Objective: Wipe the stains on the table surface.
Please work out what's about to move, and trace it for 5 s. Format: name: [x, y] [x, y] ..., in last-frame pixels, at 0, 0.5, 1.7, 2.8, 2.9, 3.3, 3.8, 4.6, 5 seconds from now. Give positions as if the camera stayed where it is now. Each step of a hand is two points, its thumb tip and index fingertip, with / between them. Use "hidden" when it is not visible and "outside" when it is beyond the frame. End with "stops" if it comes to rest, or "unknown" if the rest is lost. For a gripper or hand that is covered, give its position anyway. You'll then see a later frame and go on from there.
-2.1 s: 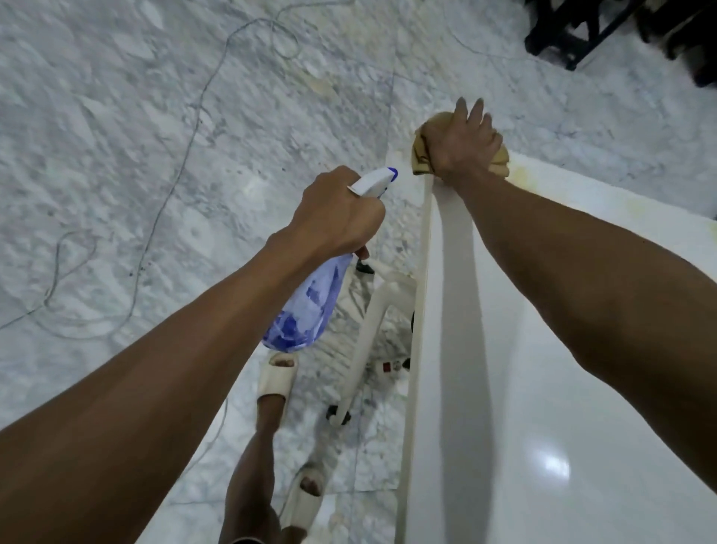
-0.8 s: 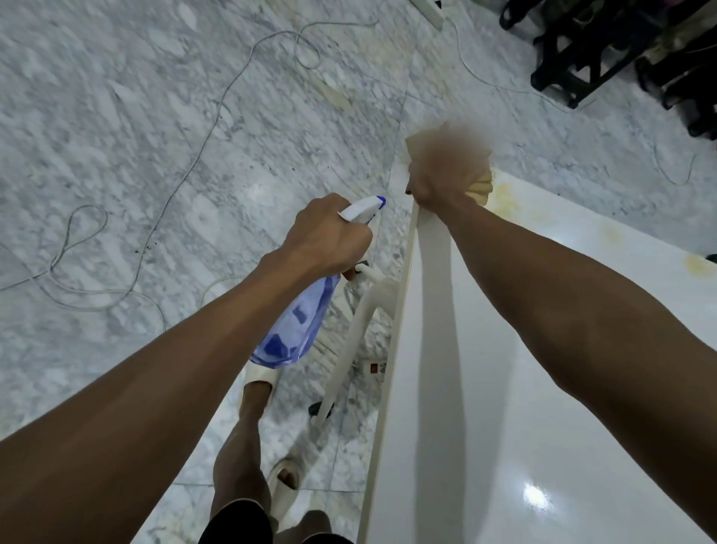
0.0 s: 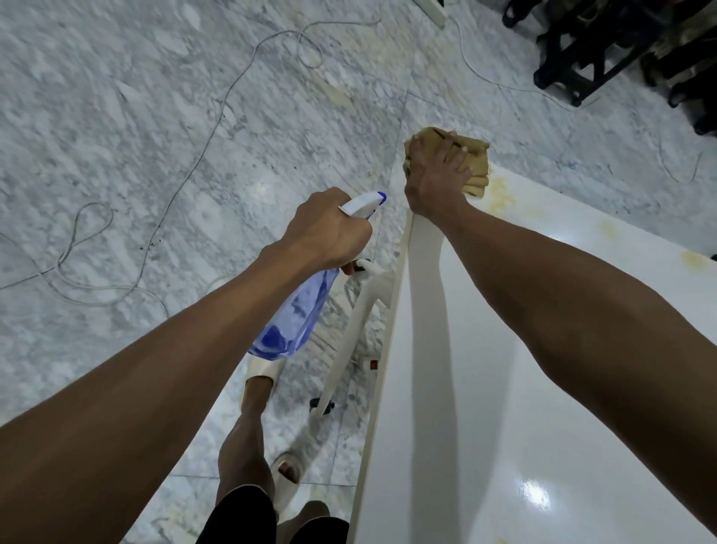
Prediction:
blue spray bottle: [305, 294] [286, 301] outside outside outside outside outside outside outside
folded tan cleaning cloth: [448, 164] [443, 179] [412, 390] outside outside outside outside outside outside
left hand: [356, 230]/[351, 232] [340, 236]/[334, 240] [256, 529]/[268, 505] outside outside outside outside outside outside
right hand: [414, 170]/[420, 138] [404, 193]/[416, 169] [361, 403]/[378, 370] outside outside outside outside outside outside

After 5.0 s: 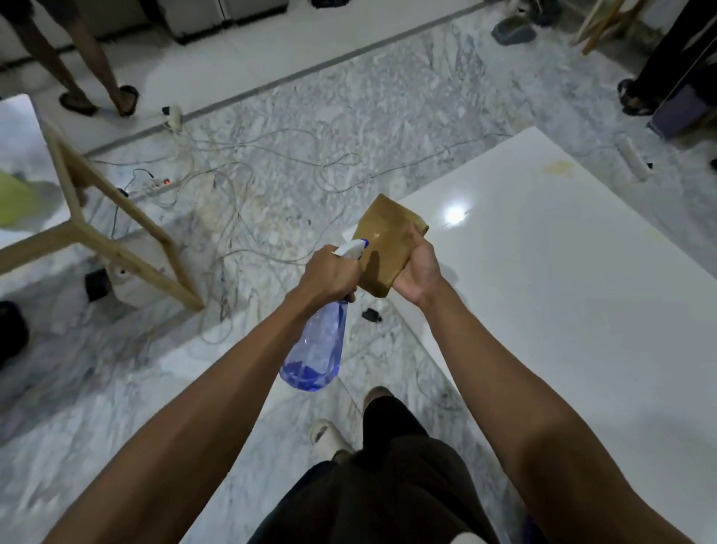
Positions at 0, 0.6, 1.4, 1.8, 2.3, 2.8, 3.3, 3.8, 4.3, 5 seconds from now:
blue spray bottle: [323, 328] [364, 360] [371, 384] [399, 413] outside outside outside outside outside outside
folded tan cleaning cloth: [384, 242] [385, 198] [369, 232] [401, 270] [477, 368] [545, 462] outside outside outside outside
left hand: [354, 265]/[356, 273] [364, 304]/[365, 313] [366, 330]/[367, 337] [395, 355]/[394, 360] [474, 504]/[466, 498] outside outside outside outside outside
right hand: [411, 225]/[380, 233] [388, 201]/[376, 193] [363, 259]/[356, 238] [396, 300]/[384, 278] [473, 405]/[451, 368] [545, 509]/[512, 456] outside outside outside outside

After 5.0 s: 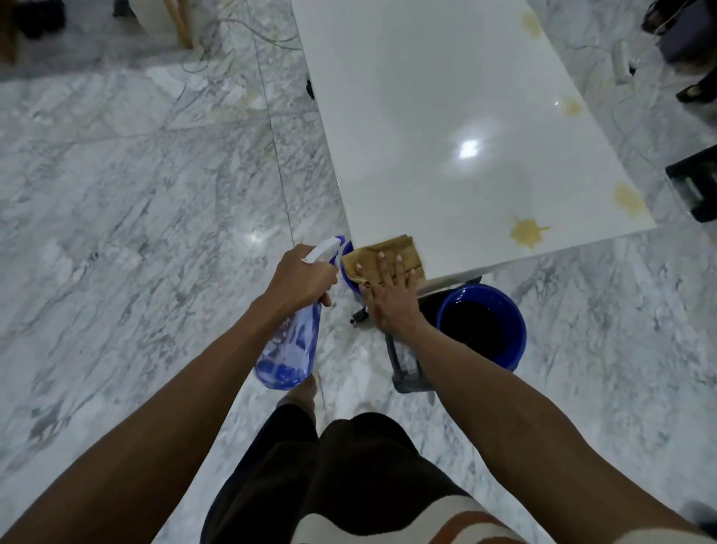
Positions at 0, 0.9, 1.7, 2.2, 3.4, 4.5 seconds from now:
blue spray bottle: [295, 329] [296, 314] [125, 17] outside outside outside
folded tan cleaning cloth: [383, 261] [378, 266] outside outside outside outside
left hand: [330, 275]/[324, 282] [322, 251]/[329, 255] outside outside outside outside
right hand: [364, 288]/[363, 264] [418, 225]/[377, 239] outside outside outside outside

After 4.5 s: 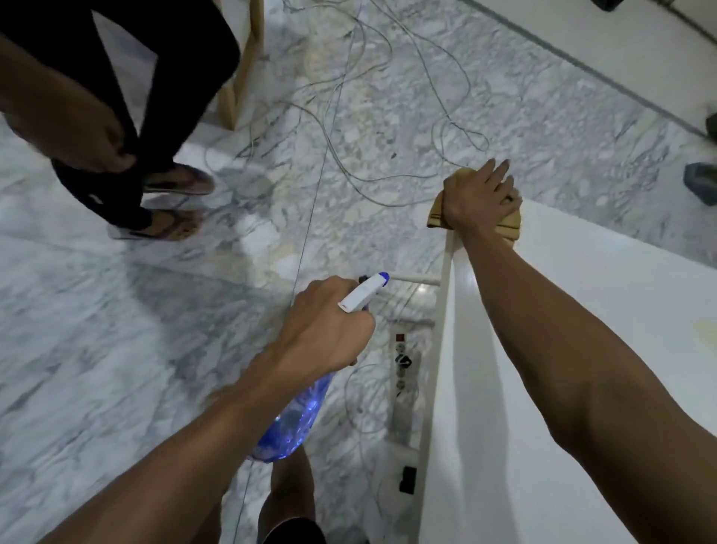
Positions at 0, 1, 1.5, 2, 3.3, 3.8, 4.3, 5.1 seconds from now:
blue spray bottle: [303, 398] outside outside outside outside outside outside hidden
folded tan cleaning cloth: [474, 213] [461, 335] [451, 448] outside outside outside outside outside
left hand: [347, 315]/[349, 320] [309, 478]/[306, 469] outside outside outside outside outside unknown
right hand: [454, 179]/[494, 165] [436, 304]/[492, 288] [421, 414]/[480, 399] outside outside outside outside outside

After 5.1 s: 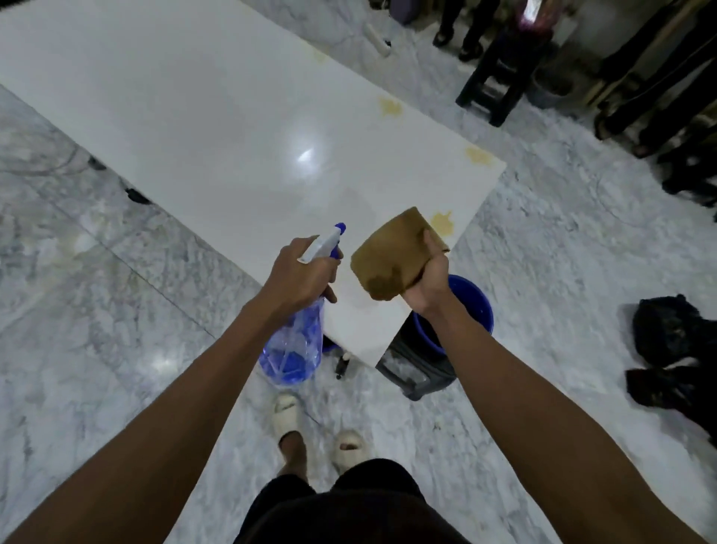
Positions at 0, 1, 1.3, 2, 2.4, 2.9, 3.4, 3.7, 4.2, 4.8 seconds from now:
blue spray bottle: [299, 323] [423, 207] [428, 173] [398, 190] [350, 201] [323, 227] [271, 292] [230, 337] [237, 347] [357, 272]
folded tan cleaning cloth: [394, 255] [473, 187] [512, 115] [482, 157] [463, 188] [431, 237] [379, 311] [364, 341] [342, 414] [472, 318]
left hand: [332, 262]/[334, 271] [458, 162]/[455, 175] [460, 132]/[446, 148] [425, 164]/[425, 169] [390, 178]/[385, 189] [367, 209]/[367, 216] [320, 279]/[322, 283] [279, 328]/[284, 332] [303, 342]/[301, 348] [422, 273]/[420, 280]
right hand: [422, 231]/[399, 235] [493, 165]/[469, 176] [510, 115]/[504, 117] [463, 160]/[472, 150] [441, 190]/[453, 178] [406, 239]/[422, 225] [346, 311]/[368, 296] [325, 347]/[346, 328] [368, 393]/[373, 395] [521, 337]/[490, 308]

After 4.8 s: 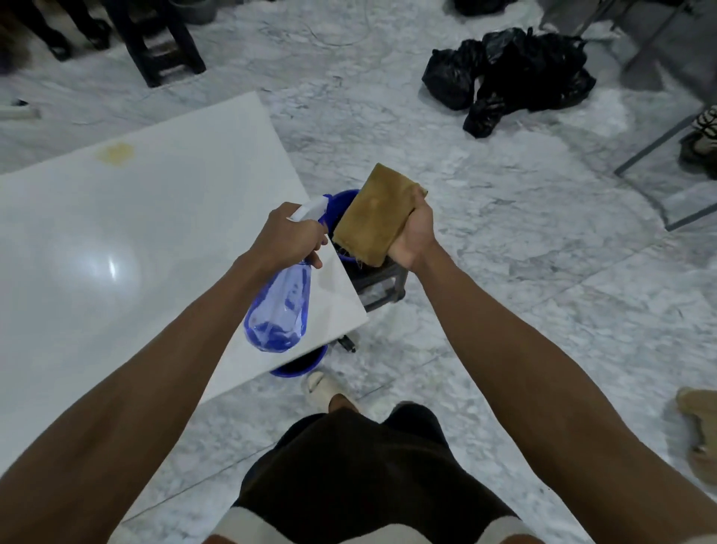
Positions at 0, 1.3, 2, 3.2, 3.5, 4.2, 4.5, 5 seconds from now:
blue spray bottle: [283, 289] [270, 158] [288, 171] [352, 282] [368, 312] [413, 366] [444, 384] [521, 274]
folded tan cleaning cloth: [376, 214] [241, 99] [246, 113] [292, 210] [308, 240] [345, 311] [389, 322] [475, 161]
left hand: [319, 232]/[323, 238] [260, 119]/[264, 118] [280, 140]/[288, 135] [331, 245]/[338, 236] [347, 274]/[350, 264] [388, 332]/[389, 317] [419, 345]/[412, 334] [503, 221]/[499, 211]
right hand: [412, 187]/[376, 194] [232, 104]/[231, 90] [242, 137]/[235, 119] [291, 238]/[278, 223] [308, 273]/[295, 254] [351, 350]/[331, 339] [396, 332]/[376, 334] [498, 103]/[457, 138]

